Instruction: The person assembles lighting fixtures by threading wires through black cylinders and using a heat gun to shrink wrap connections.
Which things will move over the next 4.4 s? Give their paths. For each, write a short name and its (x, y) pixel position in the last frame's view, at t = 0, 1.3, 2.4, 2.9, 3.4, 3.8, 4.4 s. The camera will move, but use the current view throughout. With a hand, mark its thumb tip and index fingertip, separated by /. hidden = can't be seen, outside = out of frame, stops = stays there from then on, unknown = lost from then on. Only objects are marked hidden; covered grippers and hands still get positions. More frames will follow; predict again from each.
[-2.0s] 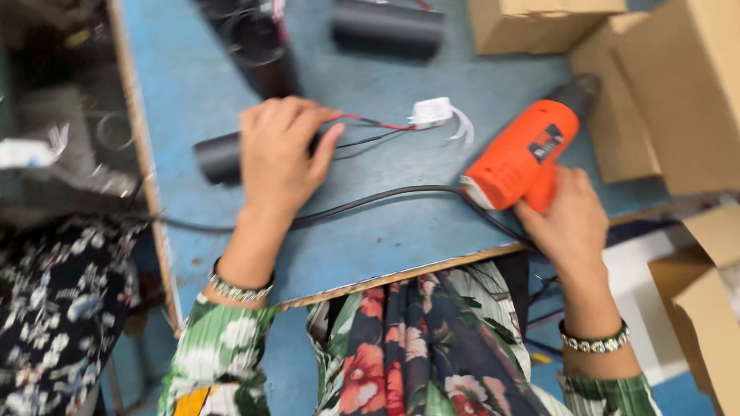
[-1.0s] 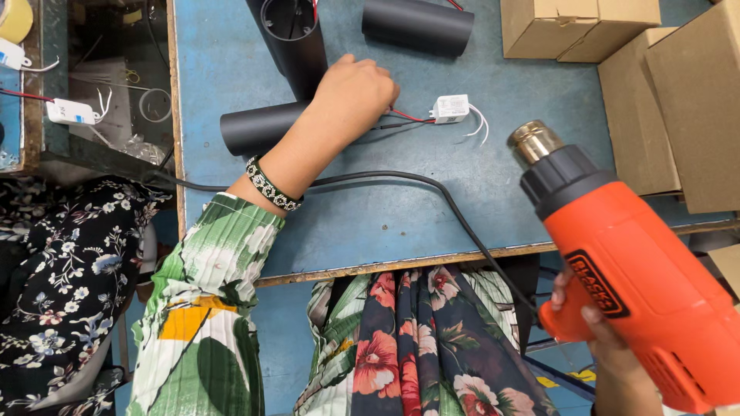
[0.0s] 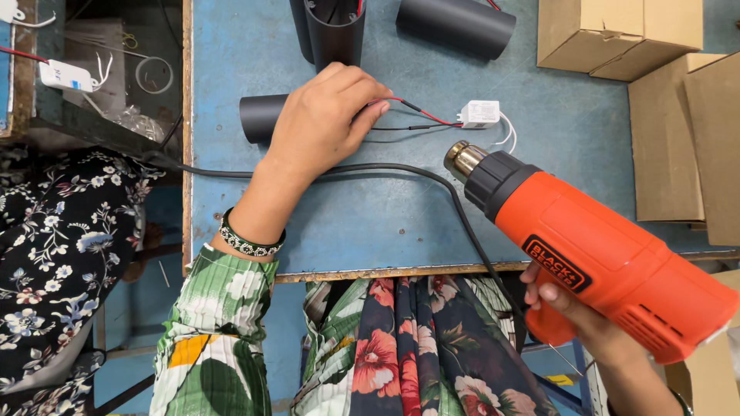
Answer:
orange heat gun: (595, 254) (593, 229) (592, 228) (594, 224) (592, 222) stops
left hand: (386, 104)/(383, 98) (369, 100)/(360, 96) (365, 99)/(357, 98) (362, 99)/(355, 99) (360, 98)/(354, 97) stops
right hand: (543, 283)/(541, 261) (550, 266)/(548, 234) (551, 266)/(548, 233) (550, 261)/(545, 230) stops

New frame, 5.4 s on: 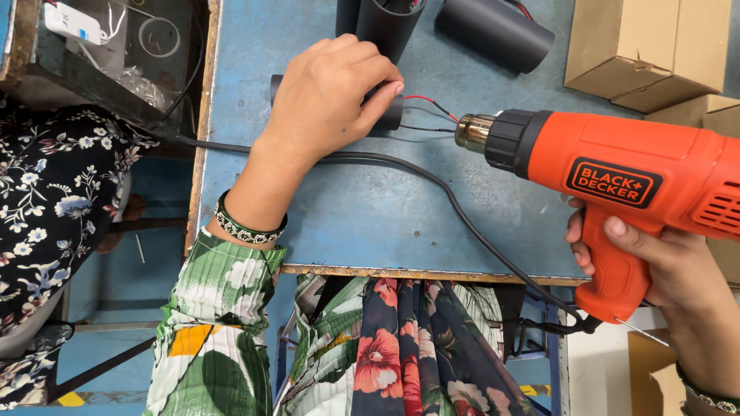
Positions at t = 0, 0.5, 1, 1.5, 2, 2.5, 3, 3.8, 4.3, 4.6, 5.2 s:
orange heat gun: (619, 165) (619, 167) (643, 190) (635, 195) (618, 182) (640, 189) (610, 137) (629, 161) (636, 168) (686, 169) (585, 182)
left hand: (396, 85)/(387, 84) (396, 84)/(388, 84) (393, 85)/(385, 86) (396, 85)/(389, 84) (396, 86)/(388, 85) (398, 84)/(390, 83) (401, 88)/(388, 85) (400, 83)/(389, 82) (400, 82)/(387, 82) (402, 92)/(391, 86) (362, 133)/(367, 67)
right hand: (607, 224)/(580, 199) (606, 224)/(581, 199) (635, 246)/(602, 218) (616, 247)/(589, 219) (604, 234)/(581, 213) (624, 240)/(599, 215) (596, 190)/(572, 174) (594, 223)/(592, 182) (618, 231)/(601, 194) (649, 216)/(649, 185) (593, 229)/(623, 184)

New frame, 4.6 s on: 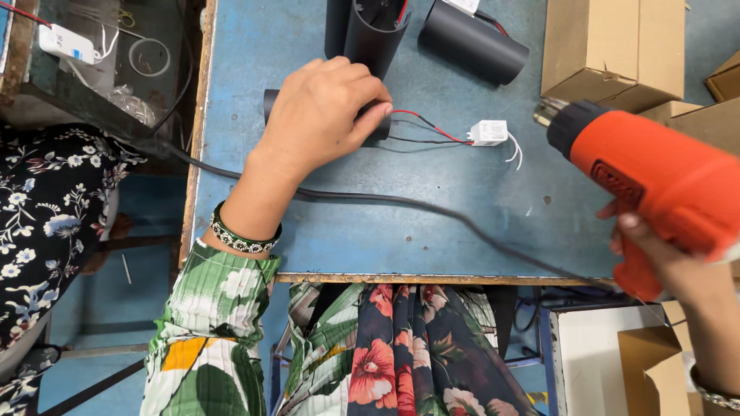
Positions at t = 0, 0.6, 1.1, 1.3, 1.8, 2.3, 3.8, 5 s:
orange heat gun: (650, 173) (563, 189) (548, 179) (556, 182) stops
black cylinder with wired white driver: (327, 116) (315, 116) (297, 80) (249, 58) outside outside hidden hidden
black cylinder with wired white driver: (373, 37) (373, 37) (373, 37) (373, 37) (373, 37) (373, 37) (424, 84) (323, 106)
left hand: (387, 109)/(377, 104) (351, 148)/(355, 88) (325, 112)/(285, 27) (277, 94)/outside outside outside (435, 133)/(494, 44) (431, 124)/(430, 118)
right hand: (620, 217)/(619, 189) (573, 234)/(597, 190) (540, 245)/(604, 163) (532, 248)/(601, 169) (530, 249)/(607, 182) (506, 251)/(583, 213) (528, 140)/(553, 97) (491, 154)/(485, 144)

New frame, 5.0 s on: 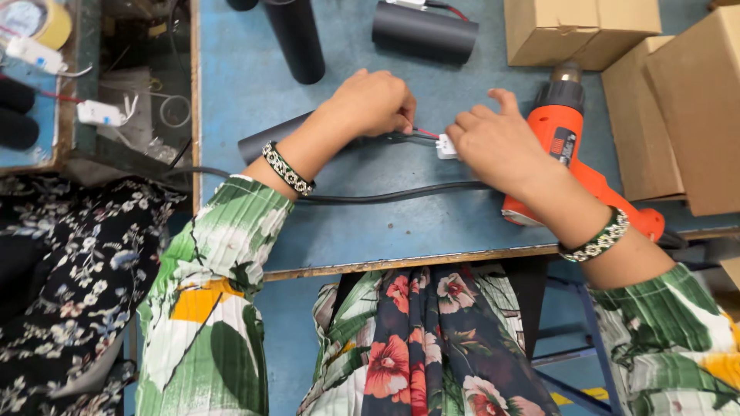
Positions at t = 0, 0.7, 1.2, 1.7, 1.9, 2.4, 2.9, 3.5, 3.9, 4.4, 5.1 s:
orange heat gun: (557, 156) (557, 156) (557, 156) (557, 156) (557, 156) (557, 156) (557, 156) (557, 156) (557, 156) (587, 183) (609, 238)
left hand: (406, 131)/(405, 127) (412, 133)/(403, 126) (425, 129)/(420, 129) (398, 140)/(396, 129) (396, 135)/(395, 129) (397, 124)/(398, 128) (390, 128)/(397, 127) (389, 138)/(385, 122) (351, 129)/(335, 110) (341, 155)/(325, 123) (367, 182)/(358, 158)
right hand: (469, 146)/(461, 138) (468, 153)/(462, 135) (466, 154)/(460, 137) (463, 155)/(462, 141) (463, 154)/(462, 140) (464, 155)/(463, 140) (465, 154)/(463, 140) (485, 157)/(476, 113) (604, 249)/(622, 194) (607, 221)/(628, 198) (583, 288)/(576, 268)

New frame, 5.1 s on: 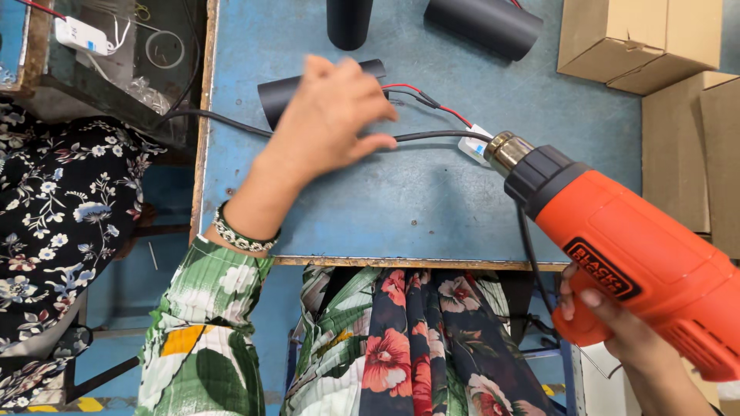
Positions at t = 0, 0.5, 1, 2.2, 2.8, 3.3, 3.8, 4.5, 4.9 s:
orange heat gun: (624, 248) (642, 240) (662, 252) (592, 237) (582, 228) (594, 217) (582, 202) (573, 198) (589, 196)
left hand: (387, 147)/(385, 118) (402, 205)/(407, 191) (325, 311)/(334, 294) (364, 115)/(369, 67) (362, 123)/(367, 73) stops
right hand: (582, 291)/(575, 270) (631, 305)/(599, 265) (670, 324)/(631, 289) (550, 284)/(536, 253) (554, 276)/(541, 241) (577, 264)/(554, 227) (568, 247)/(548, 219) (563, 246)/(539, 222) (575, 241)/(552, 220)

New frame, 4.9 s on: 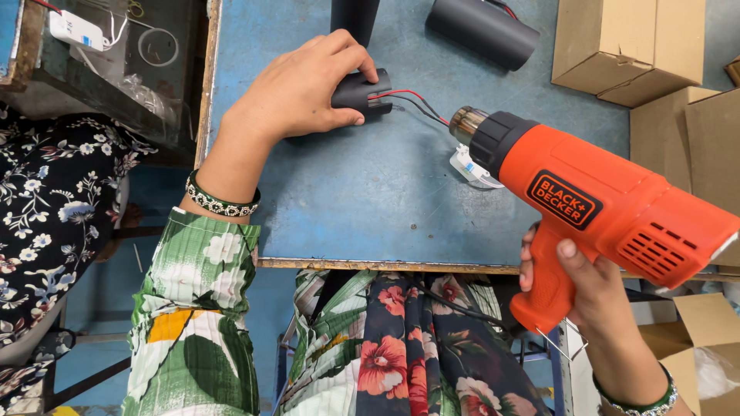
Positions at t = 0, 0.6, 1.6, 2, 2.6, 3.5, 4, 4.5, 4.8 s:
orange heat gun: (590, 194) (596, 197) (604, 199) (556, 172) (596, 182) (604, 184) (603, 183) (594, 186) (595, 188)
black cylinder with wired white driver: (331, 99) (331, 99) (333, 98) (331, 100) (330, 97) (333, 144) stops
left hand: (360, 123)/(367, 77) (359, 123)/(367, 76) (362, 119)/(369, 74) (362, 121)/(367, 76) (362, 117)/(367, 71) (358, 175)/(377, 136) stops
right hand: (564, 243)/(541, 222) (572, 246)/(545, 232) (584, 250)/(555, 234) (546, 221)/(524, 207) (583, 232)/(548, 226) (602, 236)/(558, 231) (599, 232)/(561, 226) (597, 241)/(548, 233) (602, 246)/(549, 231)

